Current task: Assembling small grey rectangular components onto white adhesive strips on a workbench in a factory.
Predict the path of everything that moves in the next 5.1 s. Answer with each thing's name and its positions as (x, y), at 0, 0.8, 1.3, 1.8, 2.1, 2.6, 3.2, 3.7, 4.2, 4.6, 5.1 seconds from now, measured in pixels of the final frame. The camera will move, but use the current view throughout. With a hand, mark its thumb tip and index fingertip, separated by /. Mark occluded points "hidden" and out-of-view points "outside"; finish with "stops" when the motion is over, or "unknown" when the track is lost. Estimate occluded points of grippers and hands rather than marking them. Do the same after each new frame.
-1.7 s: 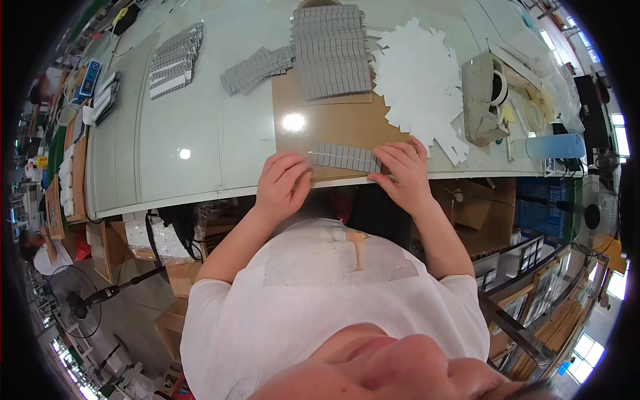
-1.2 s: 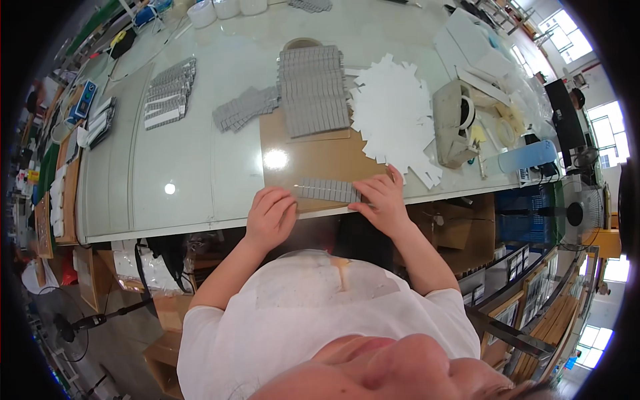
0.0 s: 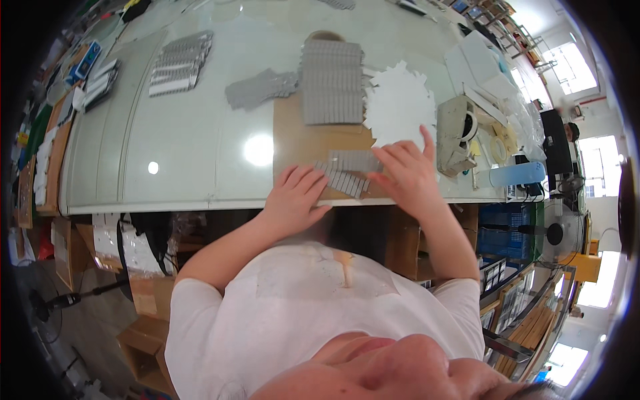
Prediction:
grey solar cell strip: (338, 180) (283, 170) (284, 173) (286, 170) (288, 195) (251, 110) (251, 103) (276, 86) stops
grey solar cell strip: (357, 161) (342, 162) stops
left hand: (324, 206)/(324, 178) (284, 199)/(282, 172) (277, 196)/(276, 177) (285, 198)/(283, 168) (283, 212)/(289, 189) (243, 109)/(246, 97) (251, 95)/(258, 102) (266, 78)/(265, 73) (313, 202)/(320, 168) (303, 209)/(305, 180) (305, 206)/(305, 177)
right hand: (374, 176)/(376, 152) (367, 196)/(371, 179) (364, 205)/(366, 200) (446, 221)/(452, 215) (368, 230)/(373, 220) (367, 219)/(368, 210) (368, 218)/(370, 209) (370, 226)/(371, 217) (367, 224)/(368, 216) (393, 193)/(408, 174) (395, 200)/(397, 192)

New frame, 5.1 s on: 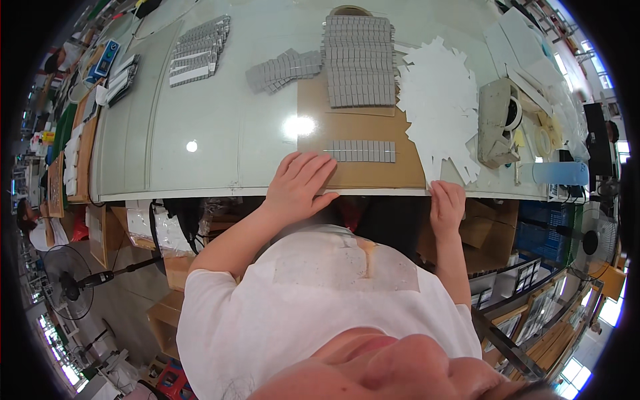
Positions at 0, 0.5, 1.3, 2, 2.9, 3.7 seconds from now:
white adhesive strip: (436, 170) (433, 169) (355, 199) (349, 200) (352, 199) (385, 196)
left hand: (333, 193)/(332, 163) (330, 190)/(328, 165) (347, 192)/(348, 170) (347, 193)/(347, 171) (349, 196)/(354, 171) (324, 186)/(326, 169)
right hand: (431, 190)/(433, 182) (432, 181)/(434, 173) (371, 181)/(371, 176) (360, 182)/(362, 177) (363, 182)/(365, 179) (410, 170)/(410, 161)

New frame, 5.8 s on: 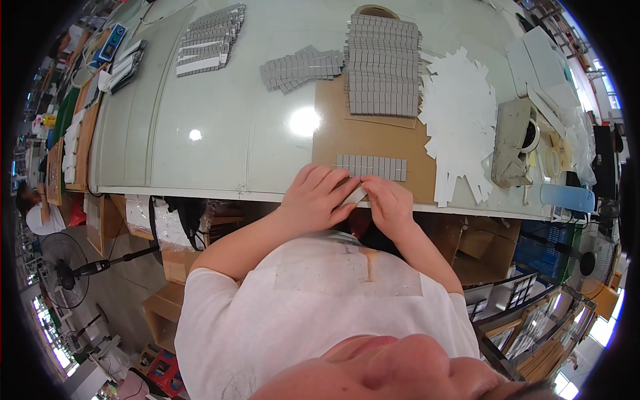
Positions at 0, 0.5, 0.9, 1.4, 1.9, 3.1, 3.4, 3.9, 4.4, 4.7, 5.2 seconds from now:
white adhesive strip: (349, 200) (350, 201) (350, 200) (349, 213) (352, 204) (374, 171) stops
left hand: (350, 204)/(355, 181) (350, 206)/(355, 182) (351, 205)/(350, 192) (347, 216)/(341, 213) (350, 214)/(346, 191) (349, 211)/(346, 180) stops
right hand: (368, 190)/(367, 186) (368, 191)/(368, 186) (374, 193)/(372, 183) (375, 235)/(370, 218) (375, 202)/(378, 200) (413, 164)/(412, 159) (407, 162)/(408, 160) (403, 164)/(403, 163) (403, 164)/(404, 162) (423, 173)/(427, 165) (398, 191)/(401, 176)

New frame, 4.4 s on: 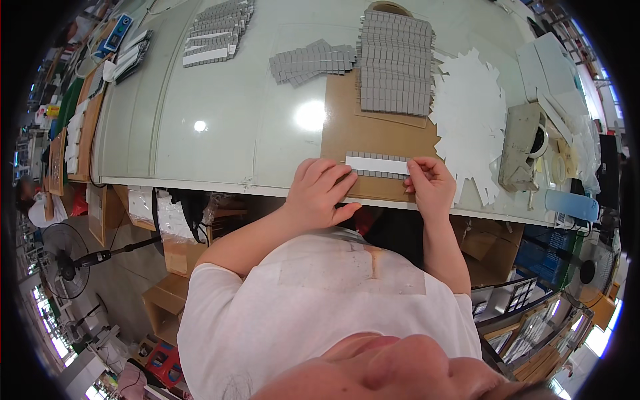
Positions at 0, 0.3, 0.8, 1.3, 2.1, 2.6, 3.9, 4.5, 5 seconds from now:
right hand: (410, 163)/(411, 160) (430, 172)/(434, 164) (405, 189)/(408, 174) (402, 187)/(404, 172) (535, 172)/(530, 169) (534, 197)/(531, 195) (402, 173)/(407, 175) (403, 191)/(413, 174) (395, 192)/(404, 173)

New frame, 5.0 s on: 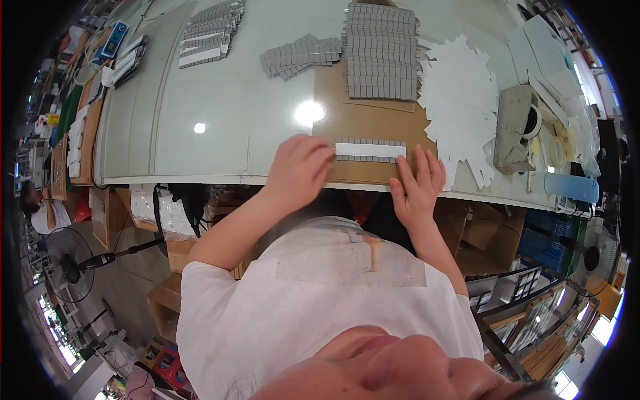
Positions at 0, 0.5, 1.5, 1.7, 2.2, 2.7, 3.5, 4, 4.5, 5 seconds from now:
grey solar cell strip: (370, 150) (370, 150) (370, 150) (370, 150) (370, 150) (370, 150) (370, 150) (362, 152) (280, 109) (276, 108)
white adhesive strip: (370, 150) (370, 150) (370, 150) (370, 150) (370, 150) (370, 150) (370, 150) (363, 150) (281, 108) (276, 108)
left hand: (331, 171)/(327, 154) (331, 189)/(335, 159) (337, 188)/(342, 161) (336, 189)/(342, 163) (336, 189)/(341, 164) (339, 188)/(344, 165) (336, 187)/(342, 162) (347, 195)/(350, 154) (280, 150)/(268, 109) (338, 171)/(336, 134)
right hand: (388, 179)/(396, 159) (456, 169)/(469, 162) (495, 177)/(497, 176) (424, 177)/(421, 171) (368, 169)/(358, 167) (364, 174)/(354, 153) (350, 182)/(353, 153) (375, 180)/(387, 158) (421, 97)/(420, 94) (421, 100)/(418, 95)

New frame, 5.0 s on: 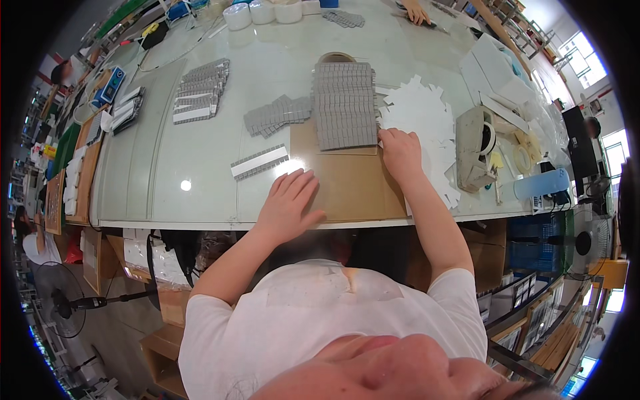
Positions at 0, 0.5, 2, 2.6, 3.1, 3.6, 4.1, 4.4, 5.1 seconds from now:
grey solar cell strip: (349, 139) (350, 139) (346, 192) stops
white adhesive strip: hidden hidden (405, 193) (343, 235) (337, 234) (344, 233) (345, 234) (345, 233) (354, 234)
left hand: (318, 214)/(313, 182) (319, 215)/(313, 184) (328, 231)/(329, 210) (335, 233)/(335, 206) (335, 234)/(336, 205) (341, 234)/(341, 205) (342, 235)/(344, 205) (342, 235)/(343, 206) (350, 234)/(354, 205)
right hand: (385, 142)/(382, 138) (387, 145)/(386, 144) (408, 209)/(408, 203) (350, 215)/(350, 210) (345, 216)/(346, 211) (355, 215)/(354, 212) (356, 215)/(356, 212) (356, 214)/(356, 211) (365, 216)/(364, 213)

